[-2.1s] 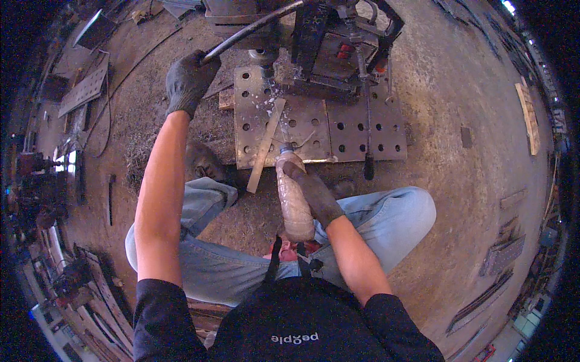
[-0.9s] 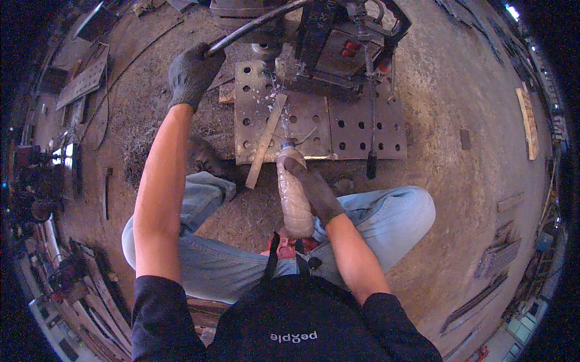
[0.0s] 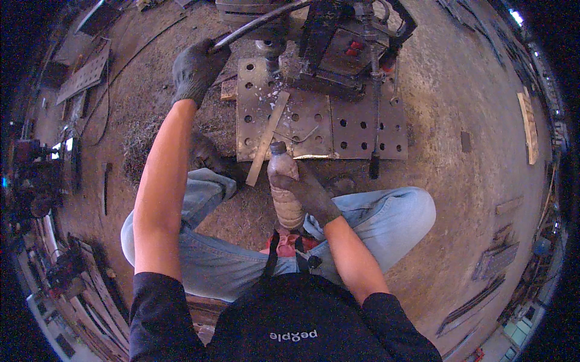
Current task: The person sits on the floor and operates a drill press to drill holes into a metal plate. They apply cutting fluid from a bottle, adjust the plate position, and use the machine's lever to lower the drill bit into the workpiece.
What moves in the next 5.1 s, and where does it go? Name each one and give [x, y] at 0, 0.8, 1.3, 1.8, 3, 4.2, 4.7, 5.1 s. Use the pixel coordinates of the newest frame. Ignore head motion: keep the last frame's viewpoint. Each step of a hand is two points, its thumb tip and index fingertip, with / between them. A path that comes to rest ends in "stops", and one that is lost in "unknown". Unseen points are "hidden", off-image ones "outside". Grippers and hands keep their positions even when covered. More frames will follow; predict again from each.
plastic bottle of cutting fluid: [285, 186] [285, 186] [287, 185] [297, 189] stops
metal drill press feed lever: [256, 24] [257, 25] [261, 28] [267, 28] [265, 28] [265, 29] [262, 30] [260, 33]
left hand: [228, 49]/[216, 45] [232, 51]/[219, 48] [237, 55]/[226, 56] [240, 54]/[229, 55] stops
right hand: [272, 178]/[274, 167] [273, 179]/[276, 166] [277, 172]/[282, 162] [292, 162]/[288, 167] stops

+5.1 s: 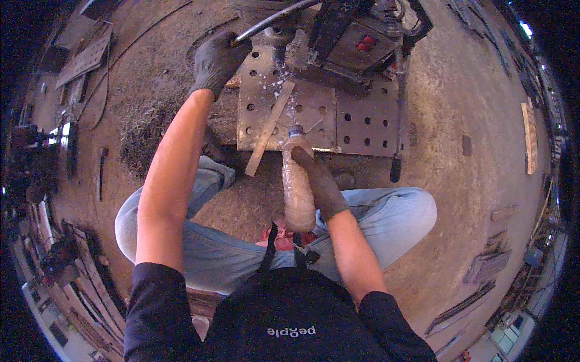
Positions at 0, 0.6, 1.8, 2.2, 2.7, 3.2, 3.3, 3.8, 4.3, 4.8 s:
plastic bottle of cutting fluid: [298, 181] [296, 182] [294, 183] [297, 182] [297, 183] [296, 182] [296, 182] [296, 183] [296, 181] [284, 176]
right hand: [295, 150]/[288, 160] [294, 153]/[290, 158] [292, 153]/[288, 160] [294, 151]/[286, 160] [295, 149]/[289, 159] [294, 149]/[287, 160] [294, 150]/[287, 159] [293, 151]/[288, 160] [291, 153]/[287, 158] [270, 174]/[282, 153]

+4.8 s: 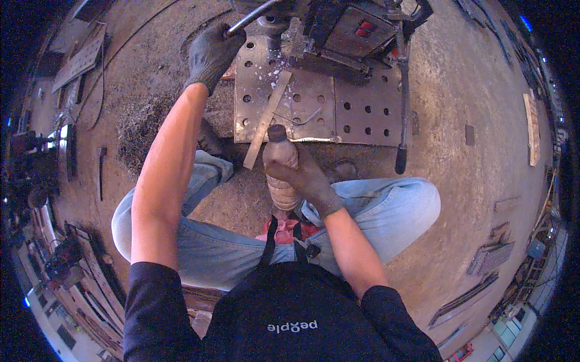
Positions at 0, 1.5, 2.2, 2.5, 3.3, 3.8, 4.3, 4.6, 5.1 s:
plastic bottle of cutting fluid: [282, 168] [293, 175] stops
right hand: [267, 167]/[280, 144] [288, 143]/[283, 152] stops

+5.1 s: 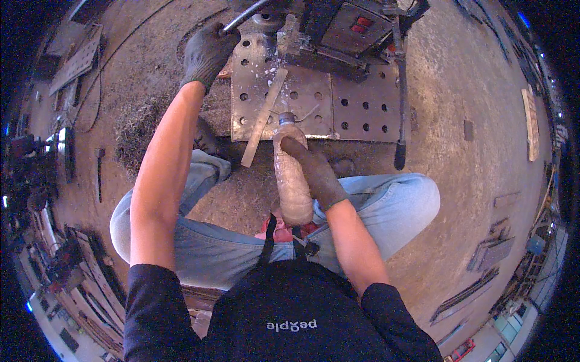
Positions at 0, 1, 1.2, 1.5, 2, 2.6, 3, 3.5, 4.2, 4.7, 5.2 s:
right hand: [286, 143]/[286, 146] [286, 143]/[285, 147] [285, 143]/[284, 147] [286, 143]/[285, 142] [274, 153]/[281, 137] [288, 140]/[284, 144] [287, 142]/[285, 145] [286, 142]/[285, 146] stops

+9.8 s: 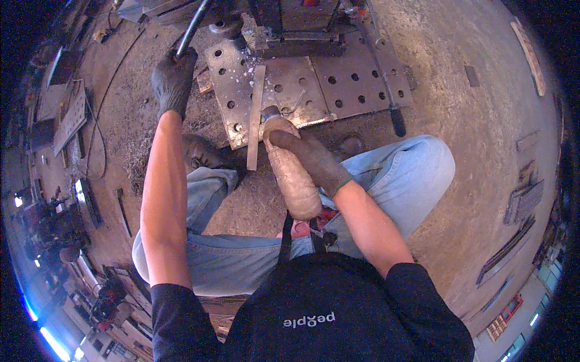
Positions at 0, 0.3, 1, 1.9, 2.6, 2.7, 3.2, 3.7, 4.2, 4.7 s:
right hand: [275, 138]/[276, 145] [274, 138]/[276, 145] [264, 153]/[269, 135] [275, 139]/[279, 142] [274, 140]/[279, 147] [275, 136]/[276, 147] stops

